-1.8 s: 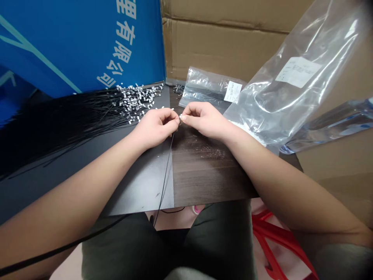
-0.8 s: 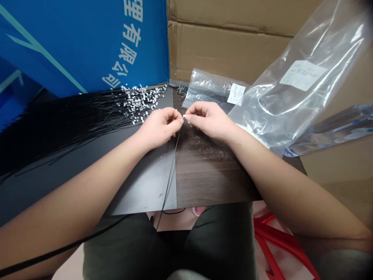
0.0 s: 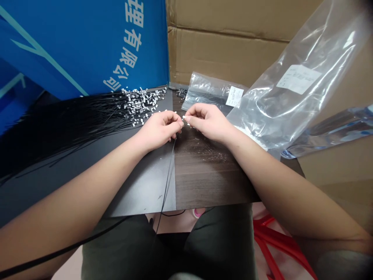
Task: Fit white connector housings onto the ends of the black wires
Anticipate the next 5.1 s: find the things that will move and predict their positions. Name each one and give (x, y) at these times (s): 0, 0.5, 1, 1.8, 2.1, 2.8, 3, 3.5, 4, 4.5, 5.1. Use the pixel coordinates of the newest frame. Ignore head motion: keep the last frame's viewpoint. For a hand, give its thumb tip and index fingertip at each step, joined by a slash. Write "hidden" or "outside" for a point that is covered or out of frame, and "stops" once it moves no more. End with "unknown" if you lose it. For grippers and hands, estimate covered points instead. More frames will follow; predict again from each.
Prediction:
thin black wire: (168, 179) (166, 179) (161, 178) (161, 178) (159, 178) (155, 177) stops

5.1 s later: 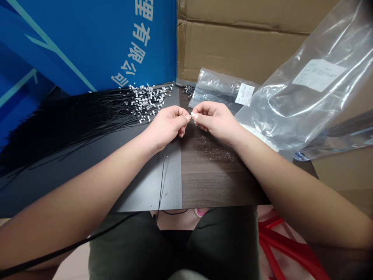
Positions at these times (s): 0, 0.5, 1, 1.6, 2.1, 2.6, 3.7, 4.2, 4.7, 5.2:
thin black wire: (162, 175) (162, 175) (162, 175) (167, 177) (174, 175) (178, 175) (220, 171) (232, 167) stops
small white connector housing: (192, 114) (192, 116) (192, 113) (193, 106) hidden hidden (186, 114) stops
left hand: (191, 120)/(188, 121) (191, 120)/(187, 122) (192, 119)/(188, 120) (196, 118)/(194, 121) (198, 117)/(195, 121) (199, 120)/(195, 121) (189, 117)/(186, 119) stops
right hand: (191, 118)/(195, 119) (190, 118)/(195, 119) (193, 115)/(196, 117) (194, 108)/(196, 114) (189, 112)/(190, 115) (192, 112)/(194, 115) (192, 119)/(192, 123) stops

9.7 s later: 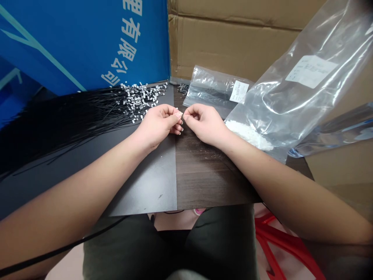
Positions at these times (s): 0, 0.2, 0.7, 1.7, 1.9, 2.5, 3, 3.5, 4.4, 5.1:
right hand: (186, 118)/(185, 122) (186, 118)/(186, 122) (185, 119)/(185, 122) (184, 117)/(184, 119) (184, 117)/(184, 119) (184, 117)/(184, 119) (184, 117)/(184, 121) (185, 118)/(185, 122) (184, 119)/(184, 123) (182, 115)/(181, 115)

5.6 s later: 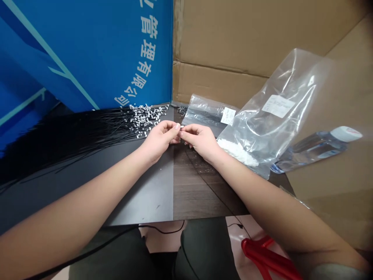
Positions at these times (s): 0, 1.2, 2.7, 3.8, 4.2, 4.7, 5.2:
thin black wire: (205, 182) (146, 188) (140, 188) (104, 148) stops
small white connector housing: (181, 127) (184, 134) (182, 133) (150, 142) stops
left hand: (184, 126)/(179, 130) (188, 137)/(181, 145) (183, 137)/(178, 140) (214, 163)/(204, 169) (221, 179)/(201, 178) (224, 175)/(204, 176) (226, 172)/(204, 171)
right hand: (177, 133)/(180, 135) (186, 127)/(189, 130) (190, 128)/(191, 134) (194, 121)/(194, 127) (184, 119)/(184, 121) (186, 114)/(183, 115) outside/(278, 13)

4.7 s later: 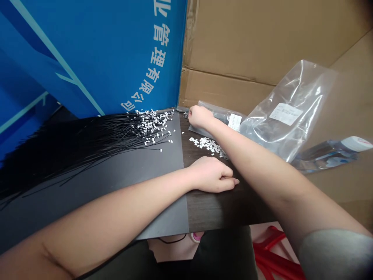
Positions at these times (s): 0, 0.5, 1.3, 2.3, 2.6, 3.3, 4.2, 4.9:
thin black wire: hidden (242, 103) (223, 208) (166, 197) (165, 197) (192, 131) (233, 191) (225, 187)
left hand: (239, 183)/(218, 184) (241, 180)/(218, 179) (212, 132)/(211, 138) (190, 138)/(192, 140) (194, 139)/(194, 142) (197, 134)/(195, 133) (194, 141)/(191, 137) (191, 144)/(195, 142)
right hand: (193, 119)/(190, 120) outside/(311, 31) (209, 126)/(208, 128) (201, 142)/(200, 145) (200, 139)/(201, 142) (189, 145)/(192, 150) (201, 134)/(202, 138) (183, 156)/(181, 161)

